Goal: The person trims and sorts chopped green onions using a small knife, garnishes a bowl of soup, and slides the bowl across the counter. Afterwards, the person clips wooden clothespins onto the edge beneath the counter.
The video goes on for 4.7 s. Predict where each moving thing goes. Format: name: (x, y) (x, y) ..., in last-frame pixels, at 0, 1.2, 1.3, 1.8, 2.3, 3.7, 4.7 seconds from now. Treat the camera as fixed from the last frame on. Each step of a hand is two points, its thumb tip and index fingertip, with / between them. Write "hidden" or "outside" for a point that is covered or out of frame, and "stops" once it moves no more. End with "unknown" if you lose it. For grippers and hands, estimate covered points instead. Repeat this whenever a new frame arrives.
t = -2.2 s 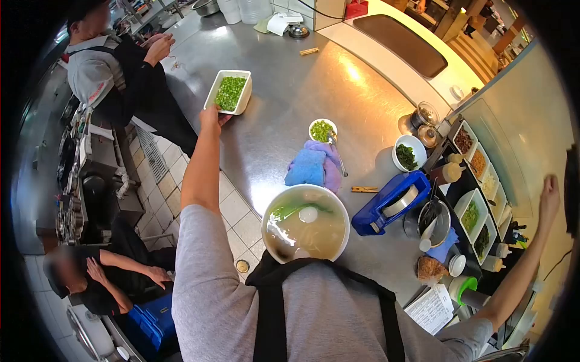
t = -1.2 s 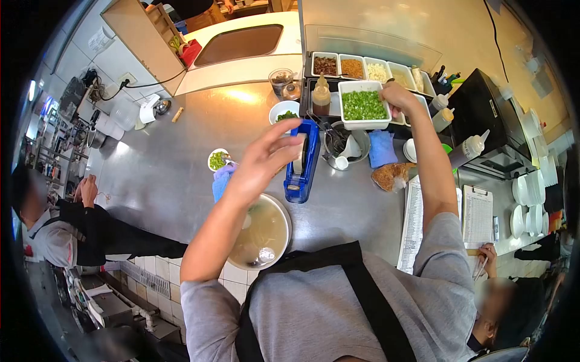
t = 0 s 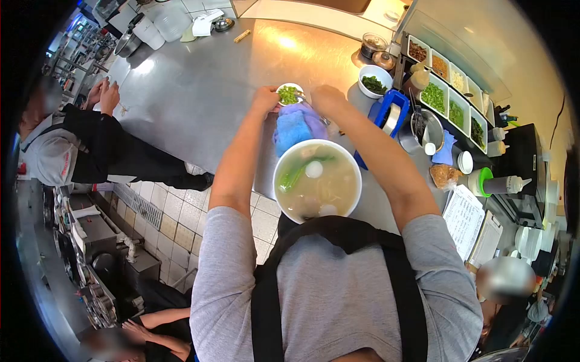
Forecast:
small round white dish: (289, 94) (296, 157) (297, 159) (290, 169) (279, 163) (443, 90) (451, 91)
small metal spoon: (314, 109) (316, 155) (318, 158) (332, 166) (332, 185) (444, 98) (443, 103)
left hand: (277, 97)/(283, 90) (284, 163)/(286, 148) (286, 165)/(287, 149) (278, 175)/(281, 157) (266, 173)/(269, 156) (434, 93)/(440, 84) (443, 93)/(451, 82)
right hand: (317, 102)/(319, 102) (334, 171)/(332, 163) (332, 173)/(331, 168) (346, 178)/(339, 173) (348, 195)/(343, 185) (458, 107)/(454, 103) (458, 113)/(454, 108)

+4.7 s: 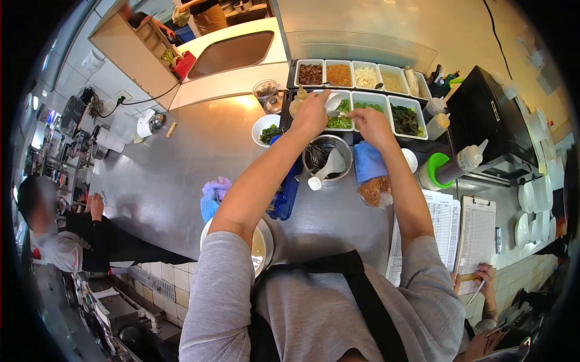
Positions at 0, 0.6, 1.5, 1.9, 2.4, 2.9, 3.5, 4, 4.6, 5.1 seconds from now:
small round white dish: (333, 101) (328, 102) (159, 225) (175, 224) (167, 210) (156, 218) (170, 201) (324, 119) (402, 161) (401, 158)
large white bowl of soup: (258, 246) (258, 246) (258, 246) (258, 246) (258, 246) (258, 246) (258, 246) (258, 246) (258, 246) (245, 244)
blue cloth: (210, 205) (210, 205) (210, 205) (191, 207) (186, 221) (179, 234) (195, 214) (228, 181) (247, 169) (247, 169)
left hand: (324, 109)/(329, 91) (319, 108)/(322, 90) (149, 228)/(159, 217) (165, 223)/(176, 215) (158, 203)/(171, 196) (147, 213)/(157, 204) (157, 198)/(169, 182) (227, 198)/(222, 175) (213, 201)/(210, 184) (205, 246)/(210, 240)
right hand: (356, 118)/(351, 115) (359, 121)/(355, 119) (214, 196)/(207, 192) (188, 201)/(183, 198) (179, 213)/(174, 214) (176, 226)/(171, 227) (180, 188)/(183, 183) (339, 112)/(339, 109) (416, 161)/(420, 157) (392, 158)/(411, 147)

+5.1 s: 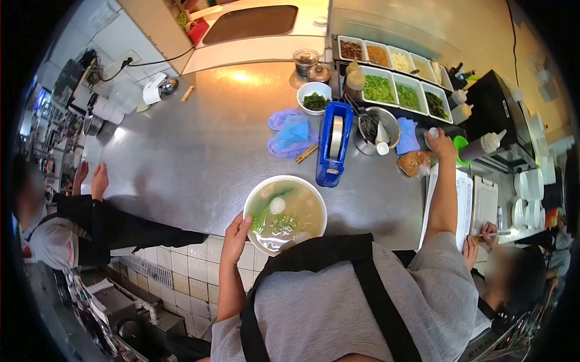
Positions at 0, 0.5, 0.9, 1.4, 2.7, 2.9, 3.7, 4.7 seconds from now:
small round white dish: (432, 137) (433, 132) (328, 64) (277, 85) (282, 85) stops
large white bowl of soup: (285, 215) (280, 211) (276, 205) (273, 203) (277, 206) (277, 207) (279, 204) (237, 173)
stack of small white dishes: (432, 138) (433, 133) (329, 65) (278, 88) stops
left hand: (250, 218)/(251, 211) (243, 207)/(246, 199) (241, 195)/(245, 188) (233, 206)/(240, 198) (232, 214)/(245, 213) (232, 211)/(246, 212) (240, 211)/(246, 199) (202, 176)/(213, 175)
right hand: (427, 135)/(440, 128) (427, 138)/(438, 121) (330, 78)/(322, 49) (272, 94)/(277, 77) (350, 30)/(347, 30) (317, 63)/(311, 62) (327, 214)/(331, 209) (267, 191)/(277, 177)

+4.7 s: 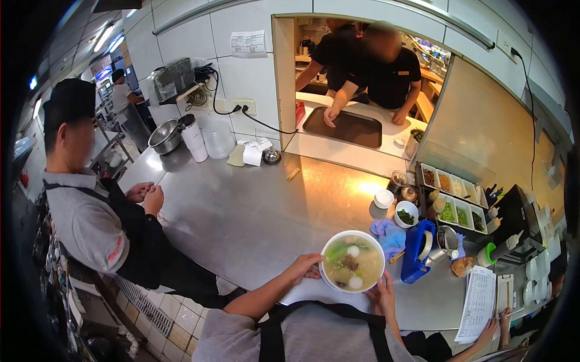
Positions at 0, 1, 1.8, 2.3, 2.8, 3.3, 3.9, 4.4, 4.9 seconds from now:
large white bowl of soup: (353, 262) (336, 187) (354, 146) stops
blue cloth: (393, 242) (393, 242) (378, 236) (356, 250) stops
purple cloth: (383, 233) (383, 233) (369, 231) (346, 245) stops
pale wooden clothespin: (294, 173) (294, 173) (303, 194) (313, 269) (320, 243) (327, 314) (318, 274) stops
brown wooden clothespin: (397, 257) (397, 257) (397, 257) (382, 264) (396, 242) (351, 316) (378, 257) (393, 311) (394, 335)
metal drawer edge lined with clothespins: hidden hidden hidden hidden hidden hidden hidden (333, 318) (345, 317)
left hand: (323, 257)/(325, 259) (309, 181)/(313, 188) (299, 200)/(304, 196) (312, 275)/(318, 264) (320, 252)/(324, 242) (320, 318)/(331, 315) (277, 326)/(281, 320) (281, 315)/(282, 299) (293, 312)/(288, 302)
right hand: (380, 279)/(383, 270) (360, 191)/(356, 192) (366, 239)/(372, 231) (393, 261)/(394, 260) (396, 251)/(397, 247) (364, 327)/(366, 325) (386, 266)/(386, 262) (398, 324)/(400, 322) (395, 345)/(399, 344)

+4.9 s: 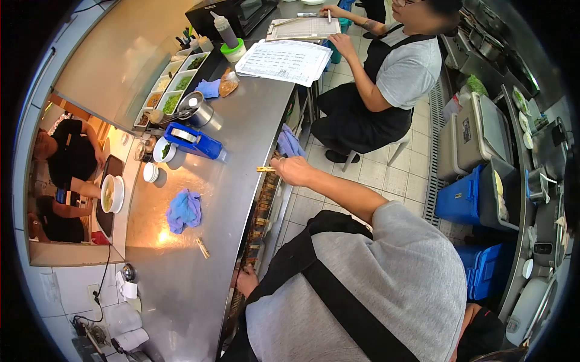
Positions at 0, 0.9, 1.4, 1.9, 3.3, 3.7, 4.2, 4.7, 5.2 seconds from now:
pale wooden clothespin: (203, 247) (203, 247) (203, 247) (203, 247) (203, 247) (203, 247) (203, 247) (203, 247) (206, 267)
brown wooden clothespin: (266, 169) (286, 176) (277, 207) (265, 213) (268, 226) (261, 234) (262, 229) hidden hidden
metal drawer edge lined with clothespins: (260, 213) (263, 224) (257, 231) (258, 229) (259, 231) (257, 229) (258, 229) (256, 238) (259, 235)
left hand: (251, 266)/(243, 270) (243, 295)/(235, 296) (245, 291)/(239, 291) (246, 293)/(234, 291) (251, 296)/(242, 295) (247, 296)/(238, 293) (248, 301)/(237, 295) (248, 302)/(239, 296) (251, 302)/(242, 297)
right hand: (274, 170)/(275, 164) (290, 185)/(288, 187) (282, 211)/(283, 214) (267, 216)/(270, 219) (273, 236)/(275, 236) (268, 240)/(272, 241) (266, 236)/(266, 238) (254, 236)/(257, 230) (209, 270)/(206, 261)

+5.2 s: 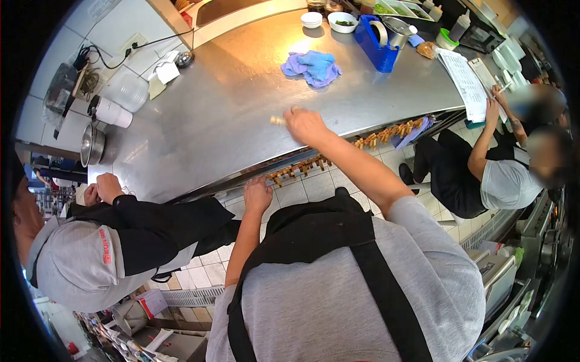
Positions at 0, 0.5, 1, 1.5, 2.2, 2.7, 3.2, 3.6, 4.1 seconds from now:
pale wooden clothespin: (278, 120) (357, 89) (280, 189) (299, 187) (294, 188) (284, 187) (288, 179) (286, 175) hidden
metal drawer edge lined with clothespins: (344, 150) (332, 151) (325, 156) (326, 158) (326, 160) (331, 157) (335, 155) (339, 152) hidden
left hand: (268, 189)/(265, 177) (268, 186)/(264, 173) (271, 185)/(267, 167) (271, 173)/(272, 172) (265, 174)/(270, 175) (270, 171)/(273, 171) (274, 174)/(277, 173) (275, 173)/(275, 170) (278, 178)/(270, 168)
right hand: (286, 123)/(292, 116) (363, 97)/(367, 96) (287, 186)/(288, 182) (303, 194)/(299, 196) (295, 195)/(295, 199) (288, 195)/(288, 199) (291, 186)/(289, 191) (289, 184)/(294, 186) (317, 80)/(305, 71)

